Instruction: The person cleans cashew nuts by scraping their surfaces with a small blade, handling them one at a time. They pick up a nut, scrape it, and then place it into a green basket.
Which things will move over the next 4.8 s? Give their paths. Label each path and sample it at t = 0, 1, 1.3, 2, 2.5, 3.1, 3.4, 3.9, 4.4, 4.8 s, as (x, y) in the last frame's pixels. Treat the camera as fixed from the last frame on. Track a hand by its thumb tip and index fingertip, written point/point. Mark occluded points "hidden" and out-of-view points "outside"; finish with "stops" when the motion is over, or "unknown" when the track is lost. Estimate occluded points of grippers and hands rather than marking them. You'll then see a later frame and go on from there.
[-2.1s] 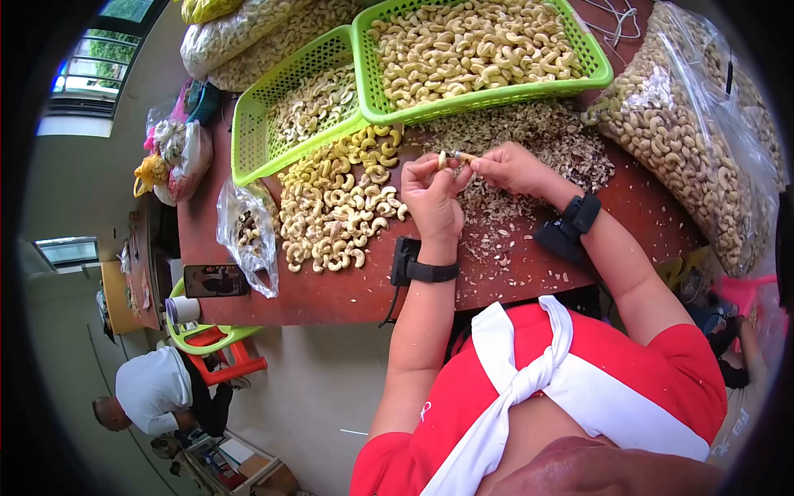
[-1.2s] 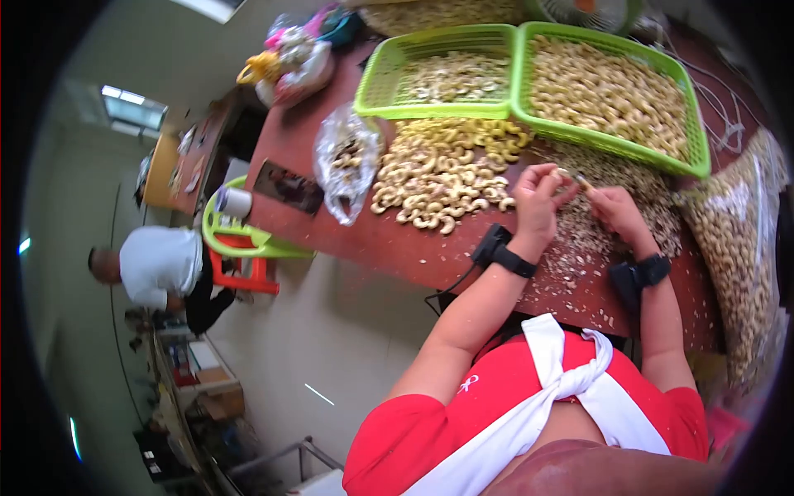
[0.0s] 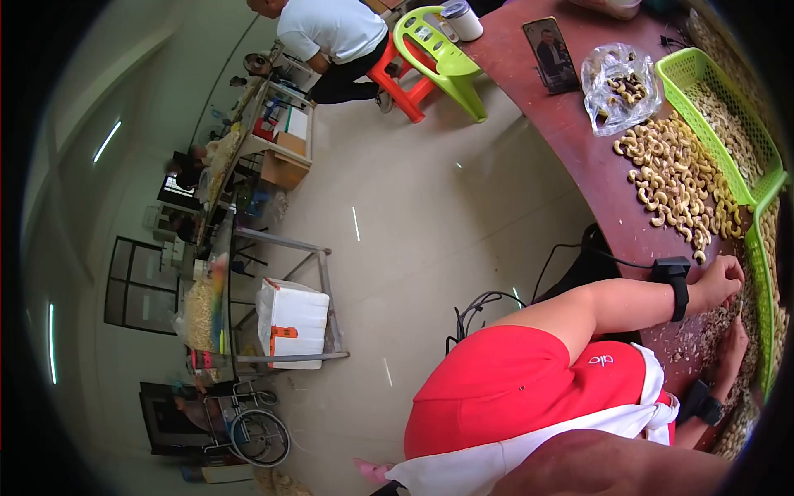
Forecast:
left hand: (738, 283)/(738, 280) (740, 301)/(750, 279) stops

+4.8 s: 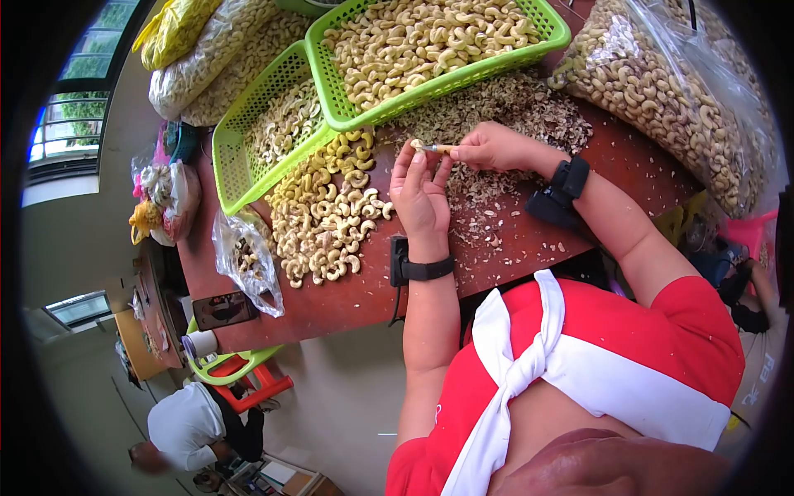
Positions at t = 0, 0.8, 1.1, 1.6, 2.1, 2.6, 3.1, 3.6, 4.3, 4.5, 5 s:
small wooden-handled blade: (442, 149) (440, 150) (446, 143) (439, 150) (443, 141) (439, 150) (447, 140) (457, 126) (458, 122) (451, 124) (444, 140)
cashew nut: hidden hidden hidden hidden hidden hidden hidden hidden hidden (395, 183) (410, 172)
left hand: (421, 157)/(412, 144) (420, 157)/(417, 143) (420, 156)/(416, 142) (416, 153)/(414, 141) (422, 154)/(420, 143) (418, 155)/(408, 145) (408, 159)/(416, 147) (424, 175)/(421, 160) (393, 196)/(387, 188) (390, 185)/(385, 170) (405, 179)/(397, 164)
right hand: (451, 154)/(474, 168) (452, 154)/(470, 170) (450, 149)/(473, 166) (449, 156)/(471, 170) (448, 146)/(471, 164) (449, 156)/(467, 171) (453, 145)/(477, 161) (465, 130)/(492, 147) (462, 129)/(486, 146) (459, 132)/(484, 149) (455, 147)/(477, 161)

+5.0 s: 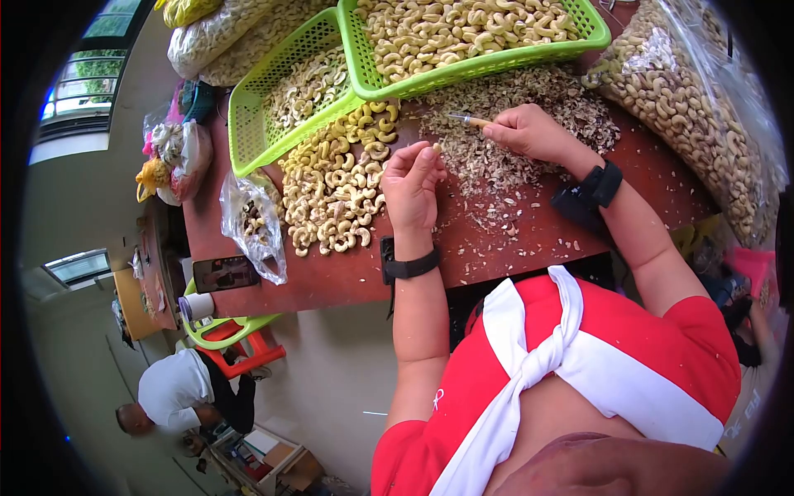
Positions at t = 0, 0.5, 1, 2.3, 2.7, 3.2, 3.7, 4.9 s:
small wooden-handled blade: (474, 122) (465, 137) (464, 152) (480, 117) (476, 122) (478, 124) (476, 129) (465, 141)
cashew nut: hidden hidden hidden hidden hidden (359, 166) (381, 167) (450, 138)
left hand: (429, 156)/(422, 139) (435, 155)/(430, 146) (445, 162)/(426, 141) (345, 141)/(341, 139) (364, 163)/(355, 155) (360, 169)/(358, 163) (382, 178)/(373, 155) (452, 147)/(449, 132)
right hand: (484, 130)/(504, 147) (478, 144)/(501, 159) (474, 157)/(496, 169) (490, 125)/(514, 143) (487, 130)/(512, 146) (489, 131)/(512, 148) (487, 135)/(514, 151) (479, 148)/(500, 163)

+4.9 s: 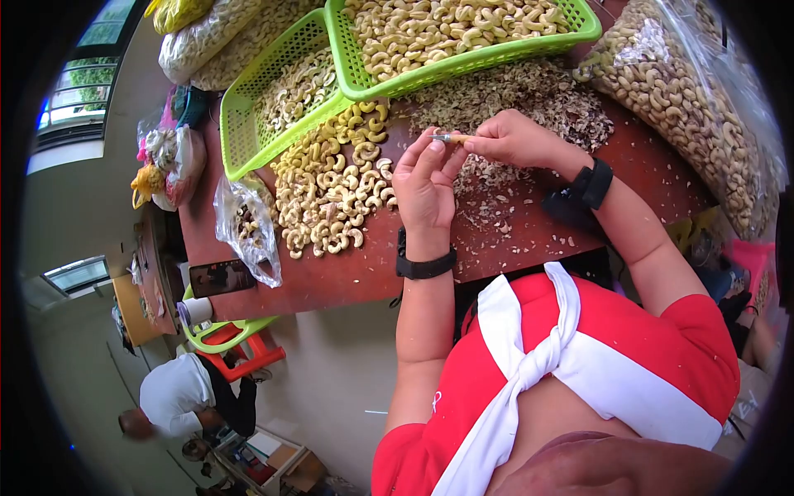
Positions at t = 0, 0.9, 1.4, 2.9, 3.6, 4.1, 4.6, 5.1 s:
cashew nut: (438, 136) (433, 128) (430, 130) (431, 132) (423, 133) stops
left hand: (440, 146)/(437, 130) (431, 141)/(426, 127) (431, 142)/(424, 132) (436, 144)/(424, 127) (427, 145)/(420, 130) stops

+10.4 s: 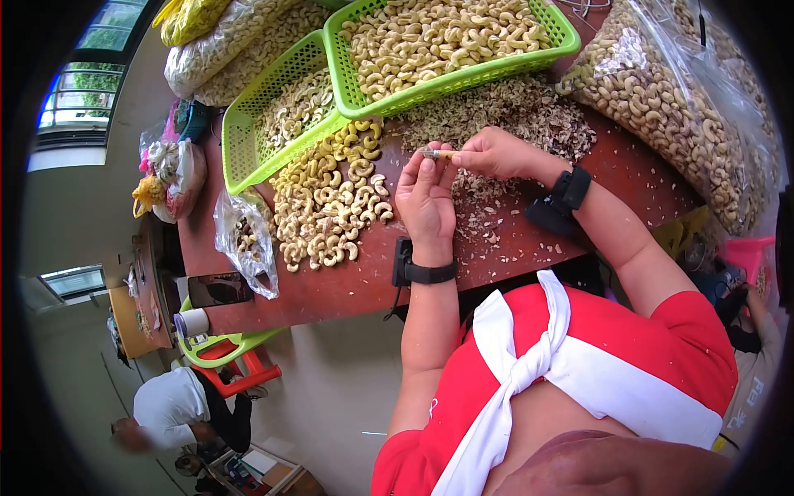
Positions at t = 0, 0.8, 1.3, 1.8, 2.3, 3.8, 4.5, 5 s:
small wooden-handled blade: (443, 154) (441, 156) (442, 147) (446, 137) stops
cashew nut: (428, 154) (428, 157) (428, 144) (429, 134) (427, 140) (426, 141) (425, 138) (431, 141)
left hand: (425, 162)/(424, 152) (428, 164)/(420, 154) (427, 154)/(424, 143) (427, 143)/(422, 135) (426, 147)/(420, 138) stops
right hand: (453, 161)/(476, 176) (452, 161)/(470, 177) (453, 154)/(472, 170) stops

